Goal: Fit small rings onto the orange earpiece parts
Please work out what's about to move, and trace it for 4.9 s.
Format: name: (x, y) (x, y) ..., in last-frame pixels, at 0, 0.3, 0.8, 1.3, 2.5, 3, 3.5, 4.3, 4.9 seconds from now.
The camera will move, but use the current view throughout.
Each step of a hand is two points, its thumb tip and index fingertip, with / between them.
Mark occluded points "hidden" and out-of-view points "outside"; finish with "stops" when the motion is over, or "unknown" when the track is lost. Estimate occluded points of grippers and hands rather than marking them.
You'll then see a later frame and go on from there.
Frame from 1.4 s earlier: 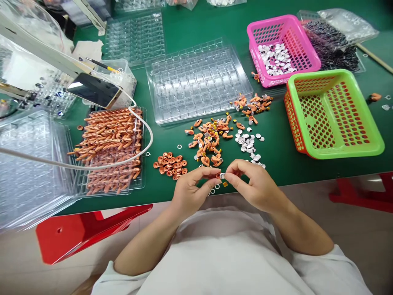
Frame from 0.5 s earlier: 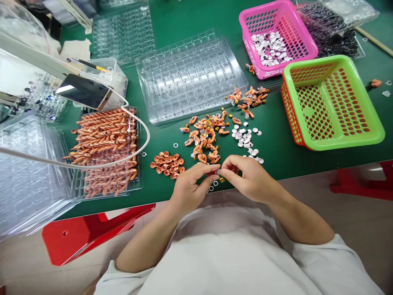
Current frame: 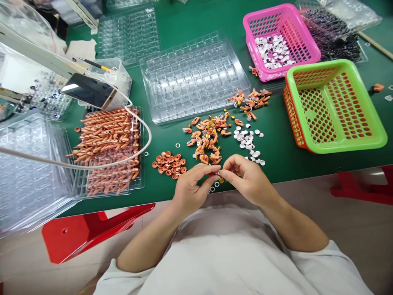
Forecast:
orange earpiece part with wired components: (219, 173) (218, 178) (218, 187) (216, 180) (218, 175) (219, 180) (217, 180) (221, 175) (221, 177)
left hand: (217, 176)/(222, 170) (217, 181)/(224, 175) (216, 189)/(227, 183) (216, 184)/(220, 177) (220, 180)/(219, 173) (219, 185)/(224, 179) (219, 181)/(222, 177) (219, 180)/(227, 172) (217, 181)/(225, 174)
right hand: (220, 170)/(224, 174) (220, 176)/(223, 179) (221, 183)/(225, 185) (219, 178)/(221, 182) (220, 176)/(223, 178) (221, 181)/(227, 183) (219, 177)/(224, 180) (222, 176)/(228, 181) (223, 177)/(228, 182)

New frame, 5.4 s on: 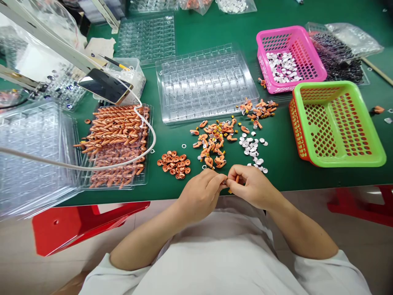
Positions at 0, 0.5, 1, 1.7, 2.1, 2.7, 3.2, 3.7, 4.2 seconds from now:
left hand: (222, 184)/(228, 182) (223, 187)/(227, 185) (223, 186)/(229, 184) (235, 186)/(234, 180) (234, 186)/(234, 181) (227, 182)/(229, 176) (227, 181)/(227, 179) (224, 179)/(226, 178) (221, 183)/(223, 182)
right hand: (228, 183)/(232, 188) (229, 186)/(233, 189) (227, 185)/(232, 188) (235, 178)/(233, 183) (234, 179)/(233, 182) (232, 181)/(232, 183) (231, 180)/(229, 174) (230, 178)/(228, 173) (229, 181)/(226, 176)

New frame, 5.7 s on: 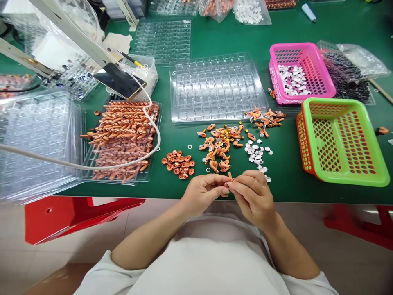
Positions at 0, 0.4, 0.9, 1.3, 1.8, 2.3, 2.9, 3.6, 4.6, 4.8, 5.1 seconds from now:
left hand: (230, 190)/(232, 181) (228, 189)/(231, 183) (227, 188)/(231, 183) (228, 185)/(229, 179) (231, 185)/(230, 181) (229, 183)/(230, 181) (225, 186)/(228, 183) (235, 186)/(234, 183) (231, 191)/(233, 192) (234, 190)/(234, 191) (236, 182)/(236, 183)
right hand: (234, 189)/(228, 185) (233, 190)/(225, 184) (231, 189)/(223, 182) (237, 186)/(235, 170) (234, 185)/(232, 180) (232, 187)/(233, 183) (232, 188)/(232, 186) (234, 181)/(231, 173) (231, 183)/(227, 179) (231, 181)/(228, 176) (240, 188)/(233, 176)

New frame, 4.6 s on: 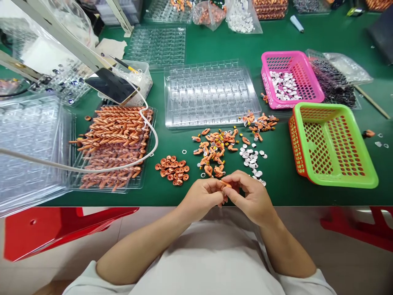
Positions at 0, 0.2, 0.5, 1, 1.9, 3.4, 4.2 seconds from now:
orange earpiece part with wired components: (227, 186) (227, 184) (229, 192) (230, 189) (235, 193) (227, 194) (229, 209)
left hand: (226, 197)/(228, 198) (229, 196)/(229, 197) (230, 188)/(231, 188) (233, 191)/(234, 194) (236, 191)/(233, 191) (223, 198)/(232, 190) (225, 207)/(229, 201)
right hand: (226, 189)/(222, 185) (226, 186)/(222, 181) (235, 193)/(227, 182) (238, 195)/(228, 189) (240, 189)/(236, 191) (231, 195)/(230, 198) (229, 203)/(228, 206)

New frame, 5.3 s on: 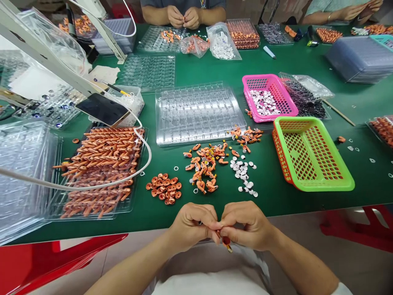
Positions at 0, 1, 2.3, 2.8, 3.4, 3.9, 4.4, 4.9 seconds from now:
orange earpiece part with wired components: (225, 239) (221, 201) (219, 204) (221, 204) (223, 207) (229, 210) (223, 214) (219, 208)
left hand: (221, 233)/(222, 231) (219, 202)/(219, 199) (215, 203)/(216, 200) (222, 203)/(224, 198) (222, 209)/(225, 201) (229, 214)/(230, 208) (219, 212)/(227, 206) (219, 214)/(222, 208)
right hand: (222, 231)/(217, 235) (222, 205)/(220, 201) (220, 207)/(217, 207) (227, 200)/(224, 203) (226, 204)/(223, 205) (228, 208)/(224, 207) (224, 207)/(224, 212) (222, 210)/(224, 214)

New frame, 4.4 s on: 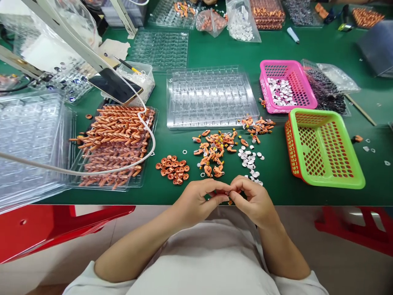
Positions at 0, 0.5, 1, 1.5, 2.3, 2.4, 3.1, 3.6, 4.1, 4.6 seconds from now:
orange earpiece part with wired components: (230, 197) (226, 192) (225, 191) (232, 189) (234, 191) (233, 192) (234, 190) (231, 186) (232, 187) (238, 187)
left hand: (226, 196)/(234, 191) (226, 197)/(229, 193) (225, 194)/(226, 192) (231, 190)/(231, 186) (232, 192)/(231, 191) (232, 192)/(231, 191) (233, 191)/(232, 189) (230, 189)/(227, 188) (231, 188)/(228, 190) (238, 188)/(234, 186)
right hand: (231, 191)/(230, 197) (228, 194)/(231, 198) (225, 191)/(228, 195) (235, 189)/(232, 183) (235, 186)/(231, 186) (235, 186)/(230, 186) (236, 183)/(232, 184) (240, 192)/(235, 179) (239, 196)/(232, 186) (242, 196)/(239, 182)

